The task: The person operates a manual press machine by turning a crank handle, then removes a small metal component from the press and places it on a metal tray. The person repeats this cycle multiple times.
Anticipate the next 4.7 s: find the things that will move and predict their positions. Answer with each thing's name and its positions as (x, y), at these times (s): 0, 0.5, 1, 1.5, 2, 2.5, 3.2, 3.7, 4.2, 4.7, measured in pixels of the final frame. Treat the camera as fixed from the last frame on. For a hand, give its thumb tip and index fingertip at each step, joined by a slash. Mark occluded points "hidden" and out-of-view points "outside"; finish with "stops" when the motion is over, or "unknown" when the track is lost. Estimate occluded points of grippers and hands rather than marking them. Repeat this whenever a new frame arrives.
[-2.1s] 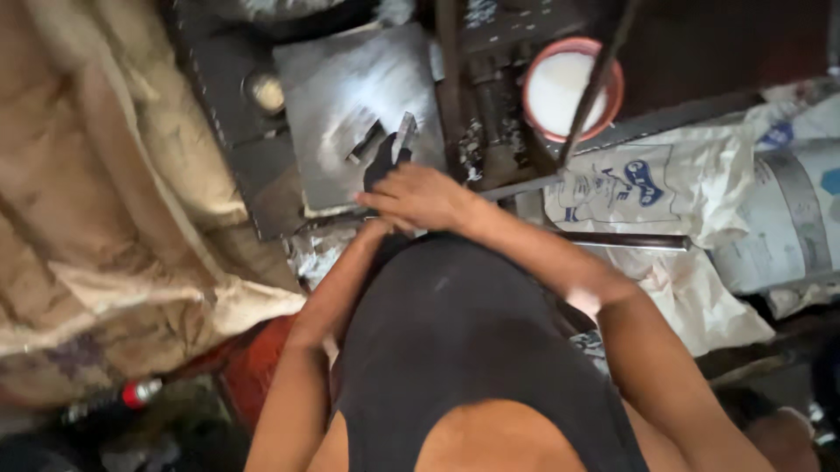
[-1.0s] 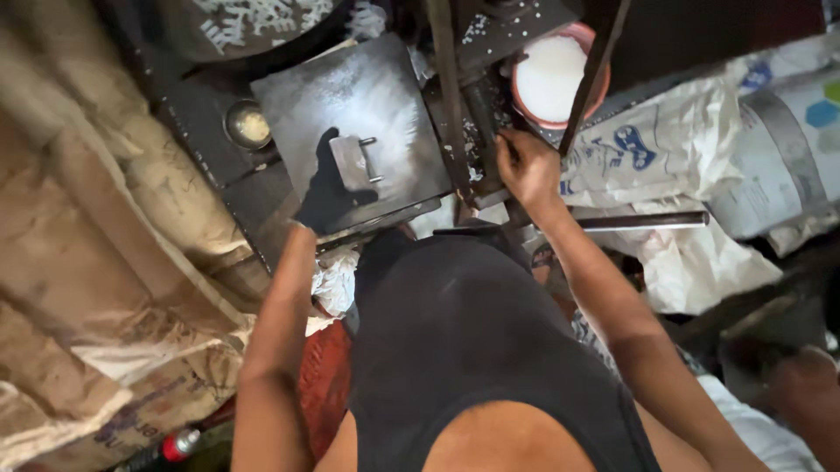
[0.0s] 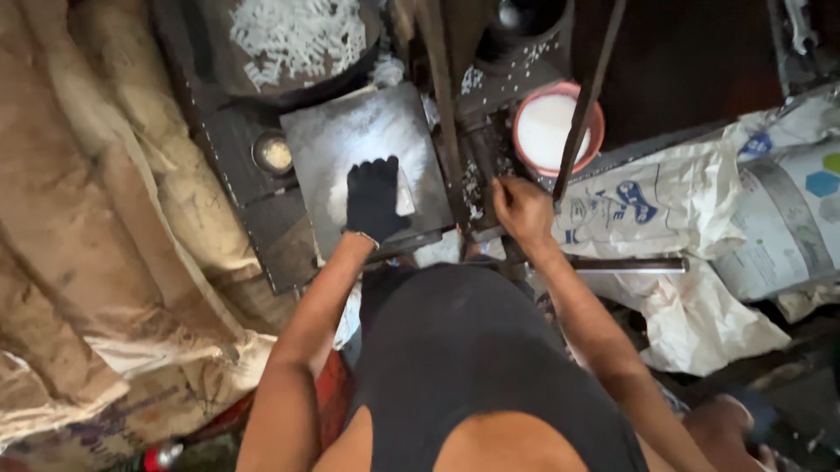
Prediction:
steel mold block with pins: (398, 194) (399, 197) (364, 191) (366, 190) (352, 186) (348, 193) (352, 189) (352, 189) (352, 189) (362, 173)
flat steel mold half: hidden hidden hidden hidden hidden hidden hidden hidden (389, 198) (373, 184)
small white molded plastic piece: hidden hidden hidden (383, 200) (400, 183) hidden hidden hidden hidden hidden
left hand: (410, 219)/(393, 157) (395, 220)/(394, 169) (353, 168)/(343, 158) (349, 165)/(343, 160) (316, 187)/(316, 175) (371, 216)/(320, 187) (399, 214)/(392, 207) (441, 128)/(430, 119) (384, 224)/(370, 208) (359, 202)/(336, 173)
right hand: (494, 186)/(499, 184) (492, 186)/(495, 182) (379, 201)/(382, 204) (394, 204)/(391, 209) (412, 196)/(406, 199) (365, 173)/(332, 147) (439, 211)/(439, 209) (505, 179)/(509, 179) (408, 221)/(412, 191) (371, 185)/(386, 164)

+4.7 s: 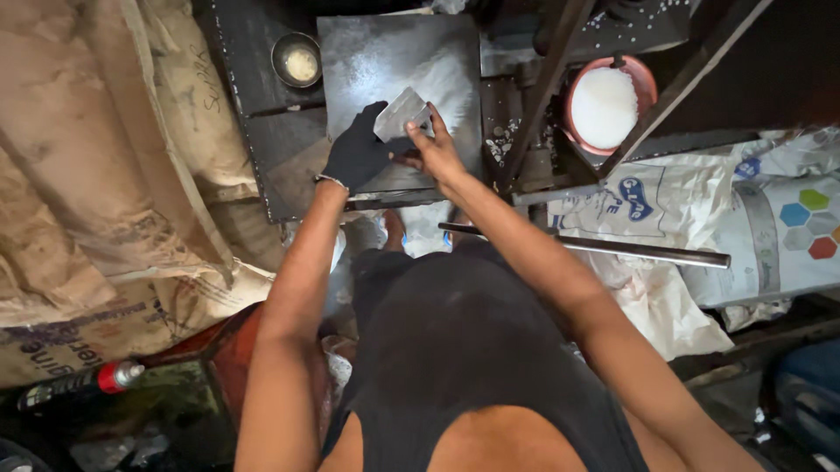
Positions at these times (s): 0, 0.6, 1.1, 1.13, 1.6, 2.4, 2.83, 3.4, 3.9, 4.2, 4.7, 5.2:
steel mold block with pins: (398, 114) (457, 69) (496, 47) (498, 49) (503, 60) (471, 67) stops
flat steel mold half: (416, 128) (466, 82) (500, 53) (502, 54) hidden hidden hidden hidden hidden hidden hidden hidden
steel crank handle bar: (541, 239) (541, 239) (541, 239) (541, 239) (541, 239) (513, 233) (524, 248) (523, 248) (572, 241) (572, 256) stops
left hand: (401, 144)/(379, 107) (457, 103)/(442, 58) (491, 70)/(478, 47) (493, 70)/(481, 47) (513, 69)/(500, 41) (423, 181)/(427, 176) (422, 252)/(418, 244) (430, 265)/(419, 267) (541, 158)/(536, 146) (563, 150)/(566, 150) (551, 163)/(556, 165) (556, 165)/(561, 168)
right hand: (413, 129)/(430, 109) (562, 140)/(564, 142) (555, 141)/(558, 157) (555, 141)/(558, 157) (556, 138)/(560, 161) (541, 220)/(542, 223) (653, 252)/(624, 236) (723, 208)/(675, 213) (728, 180)/(700, 186) outside outside outside

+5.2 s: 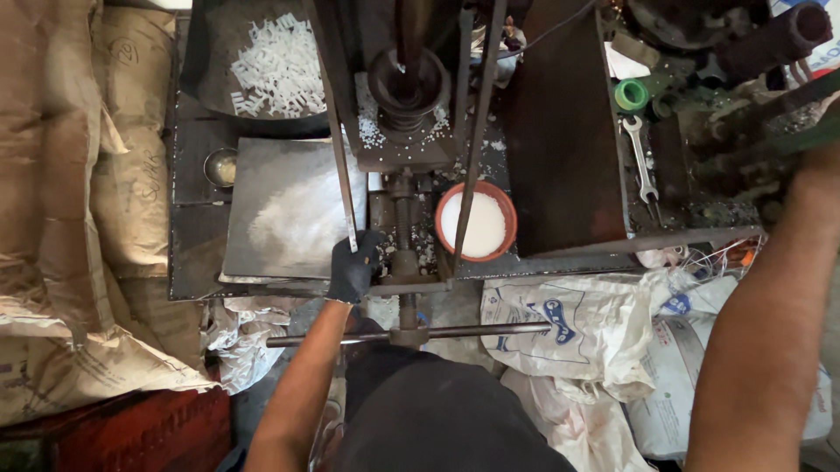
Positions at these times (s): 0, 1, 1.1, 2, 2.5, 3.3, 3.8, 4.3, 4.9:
steel crank handle bar: (408, 336) (408, 336) (408, 336) (408, 336) (408, 336) (401, 320) (388, 311) (389, 314) (399, 314)
green press lever: (787, 142) (766, 163) (765, 164) (787, 122) (778, 108) hidden hidden hidden hidden
left hand: (375, 236)/(383, 241) (373, 233)/(381, 236) (373, 232)/(381, 236) (367, 227)/(375, 233) (368, 235)/(369, 231) (308, 331)/(296, 330) (309, 313)/(304, 312) (322, 295)/(330, 292) (304, 224)/(310, 226)
right hand: (823, 105)/(801, 120) (814, 118)/(795, 131) (814, 120)/(795, 132) (832, 134)/(812, 143) (818, 178)/(798, 182) (554, 300)/(537, 304) (555, 306)/(530, 313) (239, 314)/(246, 310) (353, 213)/(354, 227)

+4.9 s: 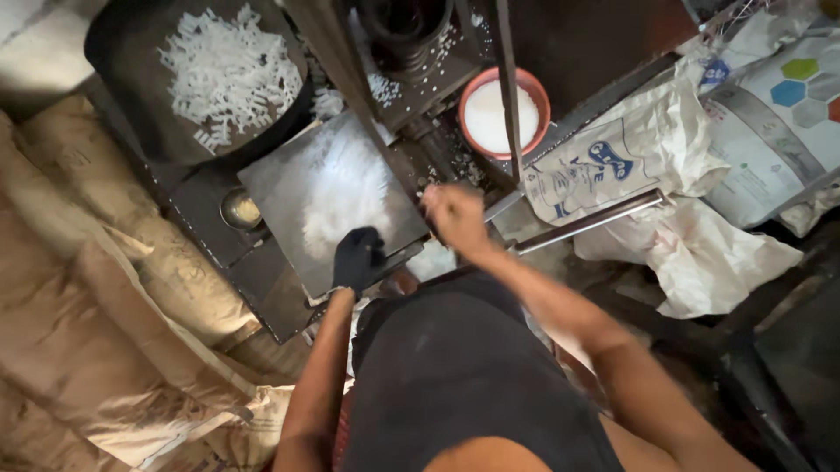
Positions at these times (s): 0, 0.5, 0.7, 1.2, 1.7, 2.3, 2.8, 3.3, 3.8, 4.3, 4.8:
steel mold block with pins: hidden hidden hidden (326, 216) (323, 216) (324, 220) (324, 220) (328, 204) (327, 224) (339, 216) (368, 219)
flat steel mold half: hidden hidden hidden (334, 225) (335, 226) (355, 226) (381, 148) hidden hidden hidden hidden
left hand: (373, 233)/(375, 231) (403, 146)/(375, 125) (392, 144)/(363, 124) (334, 230)/(296, 220) (313, 284)/(309, 277) (364, 234)/(346, 221) (388, 148)/(379, 138) (340, 188)/(326, 176) (343, 237)/(309, 210) (346, 237)/(321, 188) (383, 235)/(354, 187)
right hand: (427, 197)/(432, 209) (446, 112)/(440, 115) (435, 121)/(432, 129) (427, 194)/(426, 194) (324, 250)/(336, 191) (386, 247)/(384, 229) (460, 183)/(463, 177) (457, 181)/(461, 178) (453, 177)/(457, 174) (459, 180)/(464, 174) (461, 181)/(464, 179)

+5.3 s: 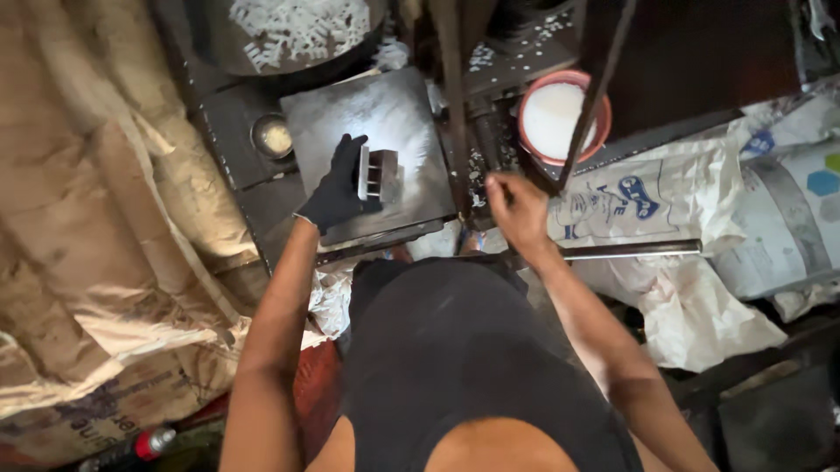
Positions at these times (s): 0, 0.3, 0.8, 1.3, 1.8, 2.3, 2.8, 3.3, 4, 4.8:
steel mold block with pins: (377, 174) (356, 172) (362, 165) (349, 166) (339, 178) (335, 171) (356, 174) (356, 174) (345, 161) (415, 94)
flat steel mold half: hidden hidden hidden hidden hidden hidden hidden (418, 138) (374, 173) (420, 104)
small white molded plastic piece: hidden hidden (379, 177) (397, 168) hidden hidden hidden hidden hidden hidden
left hand: (380, 205)/(365, 138) (340, 146)/(335, 137) (336, 139)/(339, 134) (319, 186)/(311, 167) (365, 191)/(315, 169) (349, 198)/(327, 189) (429, 136)/(417, 113) (419, 153)/(408, 142) (334, 179)/(326, 164) (416, 128)/(396, 92)
right hand: (487, 180)/(489, 175) (382, 188)/(386, 190) (391, 179)/(389, 186) (410, 178)/(405, 184) (363, 162)/(323, 138) (364, 188)/(347, 167) (506, 169)/(509, 166) (478, 184)/(480, 178) (364, 183)/(388, 153) (499, 158)/(504, 154)

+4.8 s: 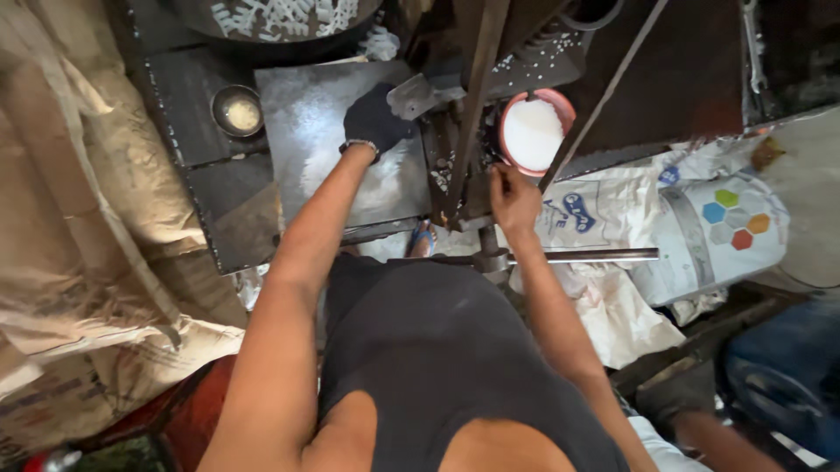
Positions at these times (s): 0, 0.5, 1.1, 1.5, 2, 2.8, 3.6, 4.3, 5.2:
steel mold block with pins: (412, 96) (444, 85) (425, 110) stops
flat steel mold half: (420, 106) (447, 93) hidden hidden hidden hidden hidden hidden hidden
steel crank handle bar: (492, 260) (492, 260) (492, 260) (482, 273) (486, 272) (501, 261) (546, 278) stops
left hand: (413, 129)/(396, 91) (440, 108)/(423, 83) (423, 119)/(424, 113) (367, 197)/(370, 194) (416, 276)/(422, 272) (427, 277)/(423, 260) (516, 183)/(517, 183) (511, 193)/(514, 196) (514, 192)/(517, 193)
right hand: (497, 168)/(500, 164) (497, 170)/(501, 170) (499, 172)/(502, 174) (531, 262)/(536, 255) (570, 246)/(552, 241) (644, 198)/(628, 225) outside outside outside

